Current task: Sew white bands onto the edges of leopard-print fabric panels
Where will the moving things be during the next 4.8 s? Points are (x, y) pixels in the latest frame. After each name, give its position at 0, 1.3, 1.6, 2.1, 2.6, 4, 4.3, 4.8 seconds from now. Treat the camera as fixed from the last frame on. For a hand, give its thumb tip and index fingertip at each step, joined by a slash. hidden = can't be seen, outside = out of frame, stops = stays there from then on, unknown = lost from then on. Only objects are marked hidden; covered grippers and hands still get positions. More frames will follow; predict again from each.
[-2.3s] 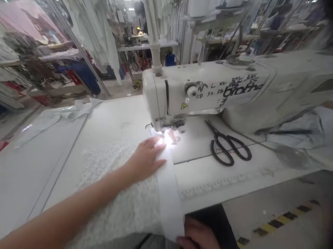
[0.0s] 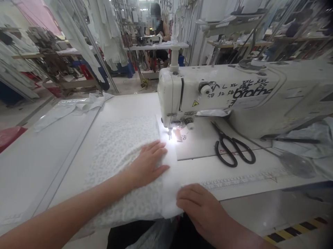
leopard-print panel with white band: (127, 169) (135, 156) (140, 159) (142, 160) (142, 159) (139, 153) (133, 158) (134, 147)
left hand: (167, 166)/(168, 154) (159, 225)/(179, 216) (167, 234)/(176, 231) outside outside (160, 174)/(163, 160) (170, 182)/(173, 170) (168, 166)/(172, 159)
right hand: (186, 201)/(176, 211) (183, 221)/(177, 212) (182, 235)/(185, 241) outside outside (185, 244)/(179, 248) (186, 236)/(178, 244) (182, 184)/(174, 192)

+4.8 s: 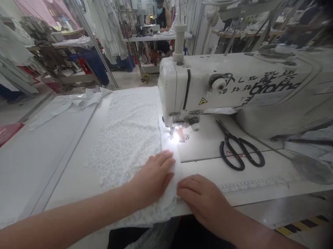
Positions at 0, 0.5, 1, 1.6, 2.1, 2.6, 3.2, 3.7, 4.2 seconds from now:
leopard-print panel with white band: (133, 149) (129, 150) (131, 137) (132, 135) (132, 132) (133, 126) (129, 123) (108, 137) (80, 155)
left hand: (169, 169)/(174, 161) (166, 151)/(168, 142) (165, 137)/(165, 134) (166, 152)/(175, 149) (165, 151)/(175, 143) (165, 143)/(172, 137) (162, 139)/(166, 136) unknown
right hand: (186, 191)/(177, 200) (177, 158)/(174, 164) (174, 145)/(170, 150) (185, 146)/(174, 146) (181, 149)/(173, 145) (182, 147)/(177, 144) (182, 143)/(179, 141) (165, 160)/(155, 153) (108, 225)/(112, 181)

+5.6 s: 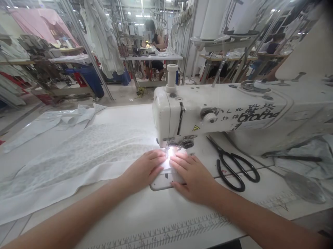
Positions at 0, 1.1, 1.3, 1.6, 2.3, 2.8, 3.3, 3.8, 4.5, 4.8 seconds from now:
leopard-print panel with white band: (96, 159) (82, 164) (80, 165) (65, 167) (35, 191) outside outside outside outside outside
black scissors: (233, 163) (233, 163) (233, 163) (229, 173) (220, 201) (176, 245) outside (194, 245) (224, 187) (245, 168)
left hand: (163, 167)/(170, 160) (161, 163)/(168, 159) (160, 161)/(166, 157) (161, 149)/(162, 155) (148, 174)/(144, 178) outside outside outside/(151, 241) outside/(149, 236) outside/(151, 239)
right hand: (174, 182)/(169, 164) (177, 183)/(171, 167) (197, 172)/(191, 162) unknown

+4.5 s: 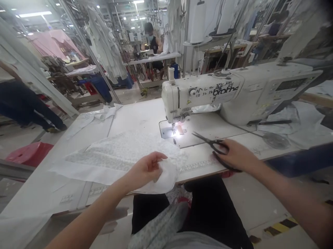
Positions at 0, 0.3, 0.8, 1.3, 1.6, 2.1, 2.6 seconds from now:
leopard-print panel with white band: (119, 163) (118, 160) (119, 163) (139, 184) (142, 198) (146, 231) (142, 238)
black scissors: (216, 147) (231, 132) stops
left hand: (162, 172)/(167, 161) (163, 171)/(168, 162) (165, 167)/(170, 157) (199, 202)/(190, 196) (183, 192)/(185, 188) (168, 235)/(171, 226) (97, 226)/(95, 208)
right hand: (213, 153)/(220, 149) (202, 154)/(199, 148) (177, 168)/(178, 171) (194, 197)/(198, 190) (190, 188)/(195, 188) (174, 201)/(180, 209) (172, 197)/(173, 196)

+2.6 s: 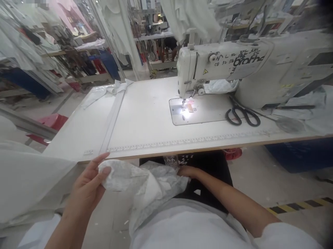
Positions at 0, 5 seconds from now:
left hand: (112, 166)/(109, 157) (107, 169)/(111, 165)
right hand: (173, 166)/(173, 165) (178, 194)/(180, 193)

